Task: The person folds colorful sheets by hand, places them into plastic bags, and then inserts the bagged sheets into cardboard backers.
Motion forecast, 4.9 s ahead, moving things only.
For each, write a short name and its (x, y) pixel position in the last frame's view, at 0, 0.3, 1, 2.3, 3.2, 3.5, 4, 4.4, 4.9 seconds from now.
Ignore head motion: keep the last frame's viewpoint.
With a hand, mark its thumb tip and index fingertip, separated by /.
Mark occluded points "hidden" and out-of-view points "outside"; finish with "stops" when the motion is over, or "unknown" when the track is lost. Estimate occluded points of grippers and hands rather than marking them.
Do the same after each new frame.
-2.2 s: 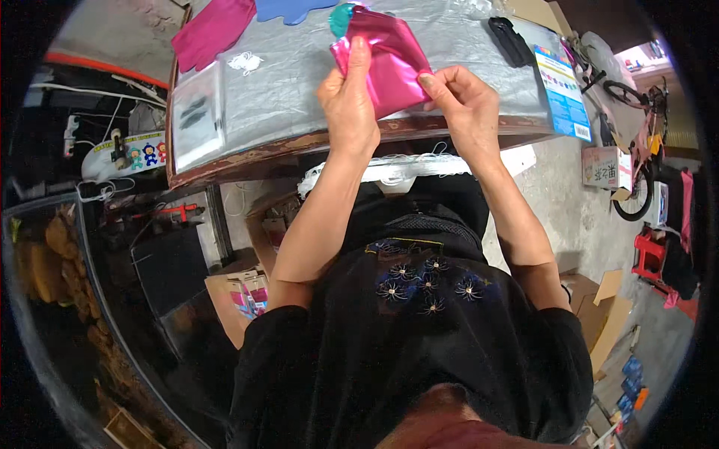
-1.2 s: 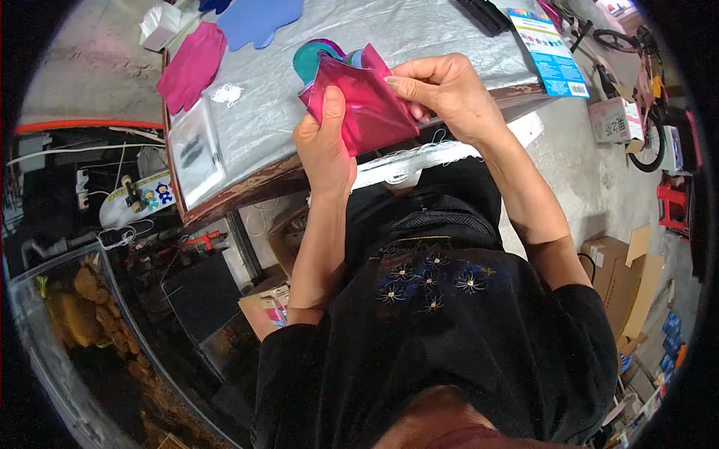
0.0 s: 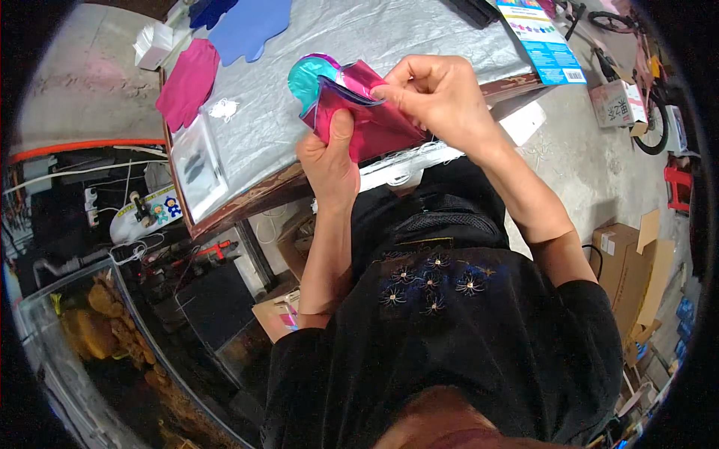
stack of shiny pink and teal foil sheets: (359, 110) (354, 110) (364, 116) (376, 92) (388, 82) (388, 93) (383, 78) stops
left hand: (336, 110)/(347, 102) (329, 100)/(338, 92) (340, 100)/(342, 93) (379, 112)/(373, 100) (348, 87)/(333, 73) (349, 95)/(336, 70) (345, 66)/(349, 64) (345, 60)/(345, 56) (343, 68)/(341, 58)
right hand: (379, 91)/(383, 100) (377, 89)/(382, 81) (385, 95)/(386, 97) (403, 73)/(398, 71) (421, 66)/(415, 60) (420, 68)/(416, 61) (396, 46)/(394, 48) (387, 40)/(390, 41) (398, 46)/(389, 38)

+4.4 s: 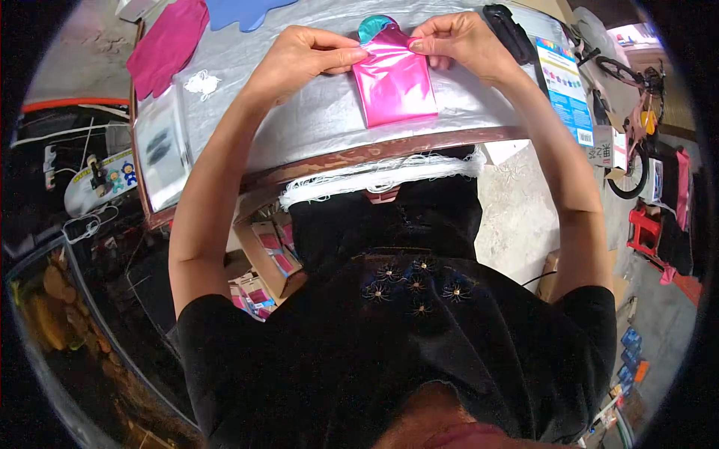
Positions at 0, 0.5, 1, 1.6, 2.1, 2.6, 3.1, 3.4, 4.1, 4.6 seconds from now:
stack of shiny pink and teal foil sheets: (394, 77) (396, 83) (399, 84) (385, 79) (380, 81) (423, 78) (425, 91) (413, 99) (419, 111) (418, 111)
left hand: (360, 55)/(358, 49) (354, 63)/(354, 50) (364, 92)/(357, 66) (373, 97)/(357, 65) (369, 64)/(346, 67) (399, 44)/(396, 58) (409, 74)/(415, 48) (405, 81)/(416, 68) (404, 92)/(364, 59) (377, 103)/(356, 79)
right hand: (413, 46)/(414, 47) (421, 54)/(415, 43) (436, 71)/(413, 53) (415, 99)/(391, 71) (411, 106)/(396, 79) (428, 80)/(434, 60) (459, 75)/(432, 67) (434, 84)/(412, 79) (475, 76)/(446, 68) (480, 84)/(446, 76)

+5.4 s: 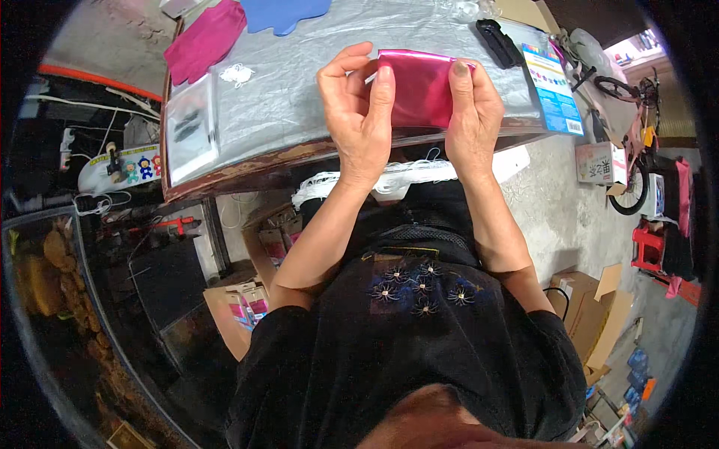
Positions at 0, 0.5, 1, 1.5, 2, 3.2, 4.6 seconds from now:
stack of shiny pink and teal foil sheets: (419, 89) (418, 89) (419, 90) (414, 93) (404, 88) (406, 96) (420, 57)
left hand: (382, 71)/(365, 56) (389, 74)/(371, 59) (383, 73)/(372, 63) (376, 56)/(401, 67) (354, 60)/(387, 66) (358, 65)/(377, 97) (367, 39)/(381, 43)
right hand: (459, 64)/(438, 75) (459, 67)/(439, 77) (459, 68)/(439, 78) (447, 66)/(437, 82) (426, 78)/(425, 76) (435, 66)/(430, 75) (447, 46)/(440, 47)

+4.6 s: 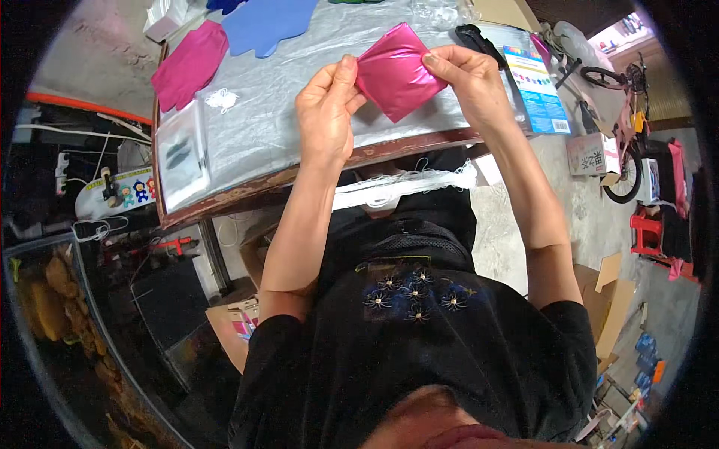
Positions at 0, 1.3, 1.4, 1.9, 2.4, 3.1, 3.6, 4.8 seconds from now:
stack of shiny pink and teal foil sheets: (399, 73) (574, 79) (572, 75) (368, 53) (349, 87) (349, 90) stops
cardboard backer with blue flap: hidden (491, 9) outside (322, 85) (375, 60) (382, 81) stops
left hand: (345, 59)/(359, 62) outside outside (291, 59)/(290, 58) (344, 104)/(335, 69) (350, 117)/(344, 76) (352, 124)/(360, 93) (336, 116)/(351, 85)
right hand: (426, 59)/(419, 60) (592, 97)/(585, 88) (592, 92)/(584, 83) (411, 48)/(403, 49) (367, 75)/(374, 83) (365, 69)/(358, 52) (361, 61)/(362, 56) (376, 108)/(348, 63)

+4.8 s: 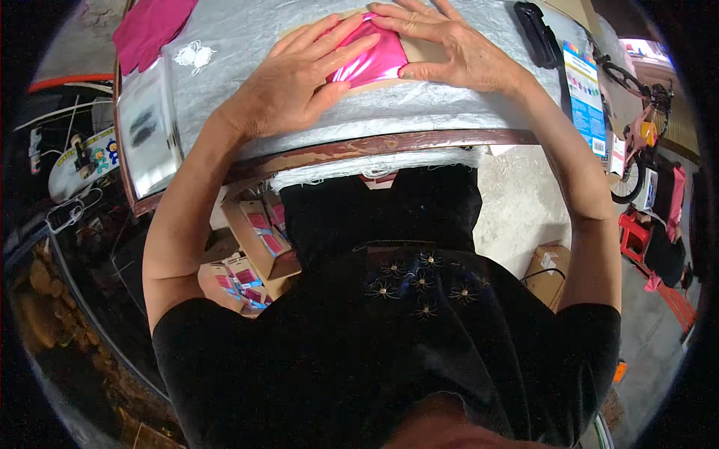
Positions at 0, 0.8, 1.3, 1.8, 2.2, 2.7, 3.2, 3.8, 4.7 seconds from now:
stack of shiny pink and teal foil sheets: (370, 54) (380, 45) (389, 49) (378, 53) (377, 50) (374, 49) (384, 43) (387, 42) (433, 62)
cardboard backer with blue flap: (413, 52) (417, 41) (369, 48) (366, 52) (363, 55) (350, 56) (370, 49) (362, 44) (383, 59)
left hand: (348, 81)/(373, 44) (363, 75)/(383, 52) (377, 82)/(395, 57) (381, 82)/(395, 58) (370, 85)/(383, 42) (365, 87)/(365, 18) (382, 83)/(375, 12) (222, 50)/(222, 36) (329, 61)/(310, 21)
right hand: (405, 81)/(373, 15) (469, 58)/(454, 26) (436, 57)/(415, 22) (423, 65)/(402, 24) (425, 66)/(404, 24) (420, 52)/(405, 27) (417, 38)/(425, 41) (420, 34)/(422, 41) (469, 66)/(463, 65)

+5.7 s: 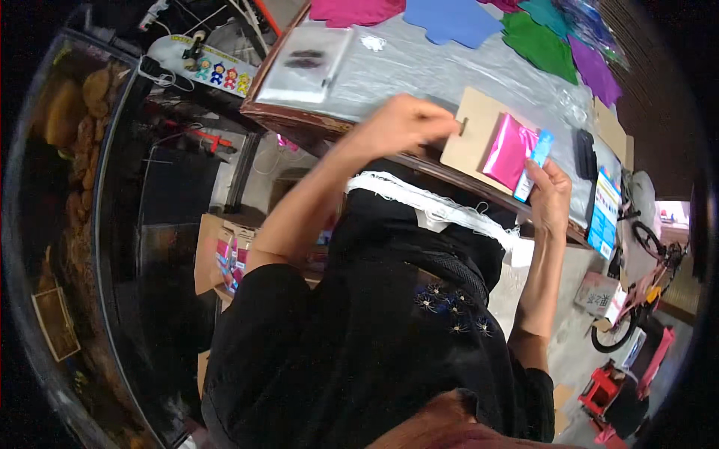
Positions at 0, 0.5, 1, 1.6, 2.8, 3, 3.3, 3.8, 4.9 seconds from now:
stack of shiny pink and teal foil sheets: (511, 153) (528, 148) (532, 148) (543, 163) (523, 133) (515, 132) (502, 133) (489, 127) (494, 116)
cardboard backer with blue flap: (491, 143) (507, 137) (512, 136) (527, 154) (507, 129) (500, 127) (486, 125) (473, 117) (478, 96)
clear plastic bag with printed warning: (304, 65) (307, 70) (309, 49) (473, 121) (448, 113) (450, 110) (453, 109) (452, 107) (482, 84)
left hand: (449, 130)/(447, 123) (304, 78)/(301, 76) (311, 20)/(302, 18) (473, 118)/(455, 100) (470, 118)/(463, 116) (471, 119)/(464, 117) (467, 113)/(460, 108) (467, 117)/(458, 112) (462, 96)/(484, 93)
right hand: (530, 164)/(526, 154) (544, 160)/(540, 150) (546, 160)/(541, 149) (558, 173)/(554, 169) (541, 136)/(539, 137) (533, 138)/(533, 141) (518, 137)/(519, 141) (505, 129)/(508, 132) (507, 137)/(506, 129)

